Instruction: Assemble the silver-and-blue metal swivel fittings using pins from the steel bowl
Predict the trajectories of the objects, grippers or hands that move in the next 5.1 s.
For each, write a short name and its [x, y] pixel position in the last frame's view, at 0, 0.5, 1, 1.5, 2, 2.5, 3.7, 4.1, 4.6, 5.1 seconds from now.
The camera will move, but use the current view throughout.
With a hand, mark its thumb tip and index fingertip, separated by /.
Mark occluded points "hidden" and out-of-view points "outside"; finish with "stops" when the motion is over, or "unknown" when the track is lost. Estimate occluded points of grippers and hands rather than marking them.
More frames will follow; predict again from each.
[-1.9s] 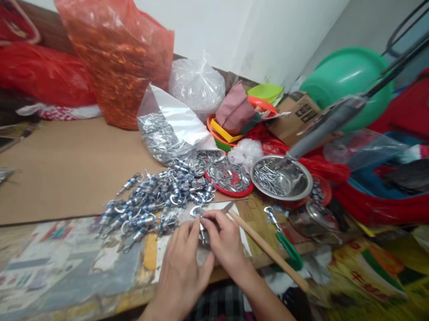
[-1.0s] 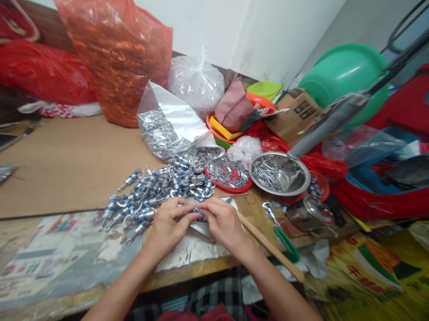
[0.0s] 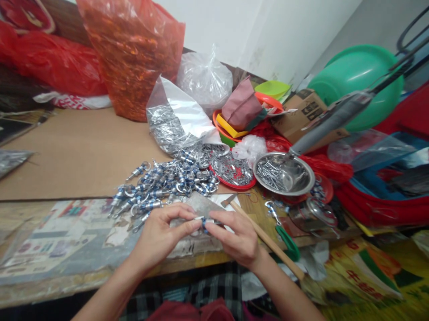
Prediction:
wooden-handled hammer: [261, 235] [261, 235] [261, 235] [261, 235] [261, 235] [261, 235] [265, 235] [271, 255] [264, 232] [271, 232]
left hand: [200, 222]/[199, 225] [202, 222]/[203, 221] [205, 224]/[191, 203] [205, 225]/[188, 205] [205, 225]/[186, 201] [204, 225]/[187, 201] [205, 225]/[185, 200] [205, 226]/[185, 200] [203, 225]/[198, 213] [198, 216]/[199, 215]
right hand: [217, 232]/[204, 229] [209, 238]/[204, 234] [237, 174]/[232, 173] [235, 167]/[231, 163] [214, 221]/[206, 225] [206, 219]/[197, 213] [248, 229]/[240, 211] [246, 243]/[227, 222] [242, 209]/[237, 202] [232, 171]/[233, 167]

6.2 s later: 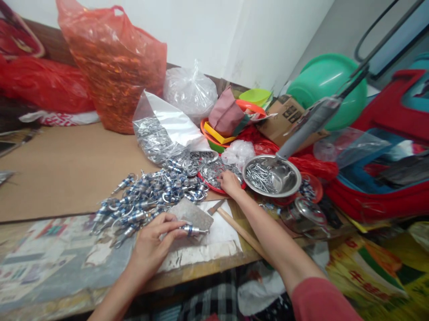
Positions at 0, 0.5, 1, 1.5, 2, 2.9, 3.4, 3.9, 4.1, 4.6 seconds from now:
left hand: [184, 229]/[189, 225] [182, 225]/[189, 224] [183, 227]/[182, 212] [183, 230]/[187, 229] [187, 230]/[190, 234] [189, 233]/[175, 207] stops
right hand: [218, 179]/[219, 175] [215, 178]/[214, 176] [194, 216]/[189, 214] [194, 237]/[190, 225] [204, 243]/[189, 242] [224, 180]/[217, 166] [198, 220]/[189, 222] [185, 223]/[180, 226] [183, 224]/[180, 224] [220, 217]/[220, 206]

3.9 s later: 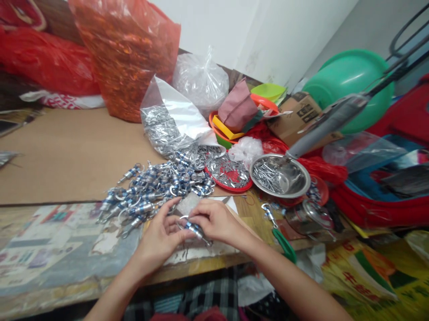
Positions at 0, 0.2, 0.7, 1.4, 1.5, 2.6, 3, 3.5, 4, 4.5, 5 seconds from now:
wooden-handled hammer: [253, 233] [253, 233] [254, 234] [253, 245] [252, 245] [258, 235] stops
left hand: [196, 231]/[181, 200] [196, 230]/[182, 200] [197, 230]/[182, 201] [197, 231]/[181, 200] [198, 230]/[182, 199] [192, 225]/[193, 221] [198, 229]/[194, 212] [198, 228]/[198, 228] [201, 232]/[196, 217] [201, 229]/[185, 203] [197, 230]/[181, 202]
right hand: [194, 218]/[189, 221] [191, 219]/[188, 219] [228, 214]/[228, 202] [233, 240]/[216, 220] [231, 240]/[217, 220] [234, 172]/[229, 170] [206, 227]/[205, 211] [210, 245]/[204, 233] [205, 240]/[198, 234] [234, 178]/[230, 174] [221, 191]/[216, 191]

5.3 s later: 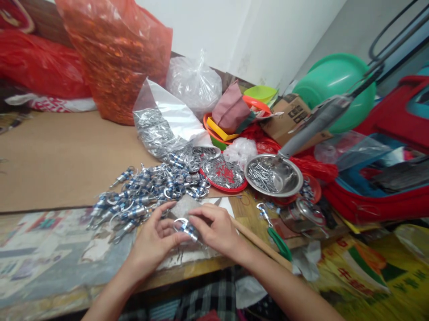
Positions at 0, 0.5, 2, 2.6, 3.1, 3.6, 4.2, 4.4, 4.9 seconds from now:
wooden-handled hammer: [252, 236] [252, 236] [246, 227] [241, 246] [252, 237] stops
silver-and-blue swivel fittings: [188, 231] [184, 228] [188, 230] [189, 233] [121, 244] [20, 259] stops
silver-and-blue swivel fittings: hidden hidden hidden hidden hidden [78, 202] [186, 222] [184, 224] [192, 226]
right hand: [192, 219]/[187, 217] [191, 221]/[183, 213] [235, 225]/[230, 211] [229, 238]/[219, 219] [230, 189]/[225, 184] [220, 174]/[218, 176] [193, 219]/[185, 219] [190, 220]/[184, 223] [204, 242]/[190, 237]

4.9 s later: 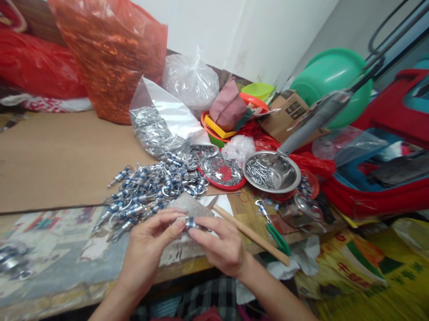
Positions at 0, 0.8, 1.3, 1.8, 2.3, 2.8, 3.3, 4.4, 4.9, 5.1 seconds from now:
silver-and-blue swivel fittings: [190, 223] [190, 229] [188, 225] [189, 230] [189, 232] [188, 231] [194, 237] [198, 246] [190, 237] [191, 235]
left hand: [183, 221]/[185, 220] [188, 223]/[191, 224] [192, 227]/[183, 203] [190, 227]/[181, 205] [188, 230]/[173, 208] [188, 231]/[180, 209] [186, 238]/[194, 231] [194, 242]/[197, 226] [187, 234]/[174, 211] [190, 230]/[176, 213]
right hand: [201, 238]/[187, 234] [207, 241]/[188, 233] [199, 227]/[194, 223] [223, 178]/[218, 169] [203, 212]/[200, 210] [199, 213]/[196, 206] [200, 236]/[199, 234] [200, 238]/[212, 219] [197, 211]/[193, 206] [199, 209]/[190, 210]

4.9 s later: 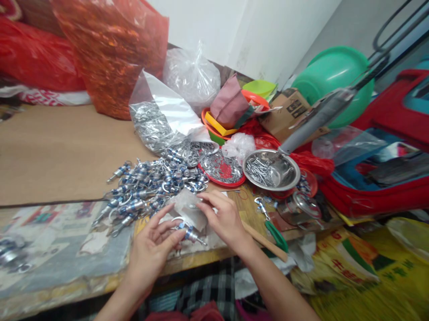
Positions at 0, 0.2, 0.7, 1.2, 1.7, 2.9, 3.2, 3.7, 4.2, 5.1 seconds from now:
wooden-handled hammer: [249, 229] [249, 229] [249, 229] [249, 229] [249, 229] [242, 224] [238, 224] stops
silver-and-blue swivel fittings: [190, 233] [191, 231] [190, 229] [185, 224] [186, 225] [190, 230] [191, 231] [191, 219] [186, 219] [193, 229]
left hand: [187, 230]/[174, 207] [190, 225]/[176, 210] [189, 226]/[174, 214] [189, 227]/[170, 217] [190, 226]/[168, 216] [190, 226]/[176, 215] [190, 228]/[186, 228] [187, 219]/[187, 220] [186, 221]/[190, 215] [191, 223]/[192, 224]
right hand: [197, 207]/[194, 202] [199, 206]/[190, 206] [203, 202]/[194, 200] [197, 230]/[186, 225] [209, 228]/[191, 219] [232, 225]/[230, 209] [227, 183]/[222, 180] [214, 174]/[211, 172] [189, 218]/[188, 219] [202, 232]/[192, 229]

